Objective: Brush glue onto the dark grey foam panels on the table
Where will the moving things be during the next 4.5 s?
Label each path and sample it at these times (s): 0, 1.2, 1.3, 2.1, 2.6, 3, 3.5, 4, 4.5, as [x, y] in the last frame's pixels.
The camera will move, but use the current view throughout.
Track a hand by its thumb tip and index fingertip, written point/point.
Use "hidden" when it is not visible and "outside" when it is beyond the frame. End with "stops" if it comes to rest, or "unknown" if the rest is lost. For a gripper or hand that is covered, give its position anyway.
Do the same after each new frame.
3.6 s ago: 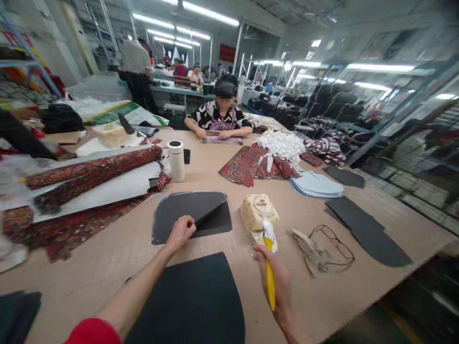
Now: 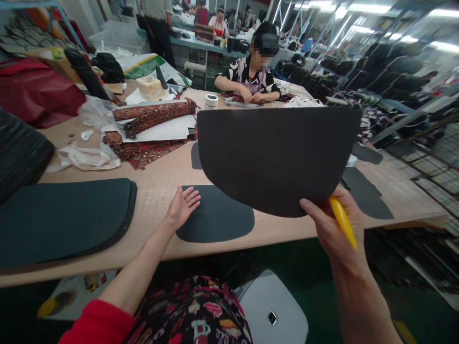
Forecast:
dark grey foam panel: [276, 158] [216, 210] [216, 211] [216, 212] [216, 213] [217, 212] [218, 210] [221, 207] [221, 202]
yellow-handled glue brush: [340, 216] [262, 211] [263, 211] [262, 212] [261, 213] [260, 213] [259, 212] [259, 209] [261, 209]
left hand: [181, 188]/[197, 188] [182, 222]/[164, 205] [183, 223]/[165, 206] [183, 224]/[167, 207] [184, 225]/[169, 208] [184, 223]/[185, 205] [213, 214]/[213, 201] stops
right hand: [300, 202]/[311, 194] [252, 214]/[255, 203] [252, 214]/[255, 203] [253, 217]/[255, 205] [253, 218]/[254, 206] [253, 217]/[253, 206] [255, 214]/[252, 205] [257, 211]/[252, 203] [257, 208]/[254, 203]

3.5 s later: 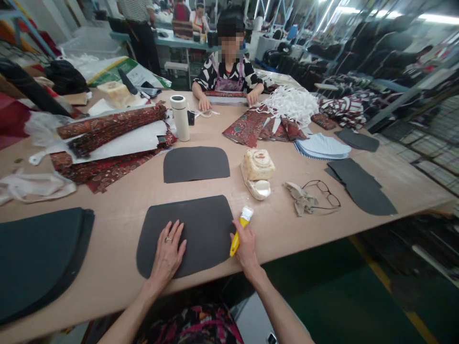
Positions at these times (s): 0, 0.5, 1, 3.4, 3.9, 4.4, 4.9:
dark grey foam panel: [189, 235] [192, 232] [194, 225] [178, 232] [186, 236] stops
left hand: [184, 241]/[184, 224] [185, 238]/[186, 221] [184, 238]/[187, 220] [138, 226]/[141, 227] [162, 217]/[171, 206] [165, 214]/[172, 207] [165, 214]/[171, 207]

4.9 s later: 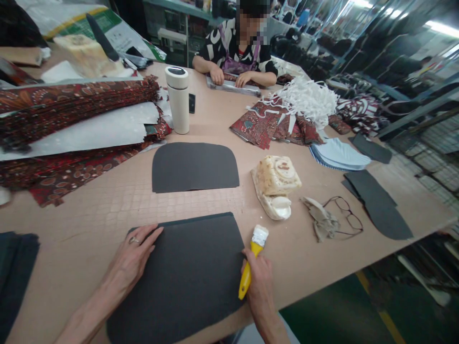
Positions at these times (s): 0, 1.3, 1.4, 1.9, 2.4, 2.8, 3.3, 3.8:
dark grey foam panel: [183, 275] [186, 275] [185, 278] [189, 280] [189, 286] [186, 289] [186, 289] [181, 285]
yellow-handled glue brush: [252, 261] [245, 240] [236, 241] [236, 247] [237, 247] [241, 252] [237, 250] [234, 251]
left hand: [152, 244]/[162, 231] [153, 244]/[163, 231] [157, 253]/[167, 235] [209, 298]/[201, 268] [134, 338]/[126, 310] outside/[101, 315] [158, 291]/[166, 262] [178, 262]/[174, 237]
right hand: [247, 260]/[243, 252] [236, 244]/[231, 240] [231, 248]/[224, 243] [232, 257]/[224, 247] [235, 258]/[225, 246] [232, 259]/[229, 246] [232, 257]/[225, 246] [231, 257]/[223, 246]

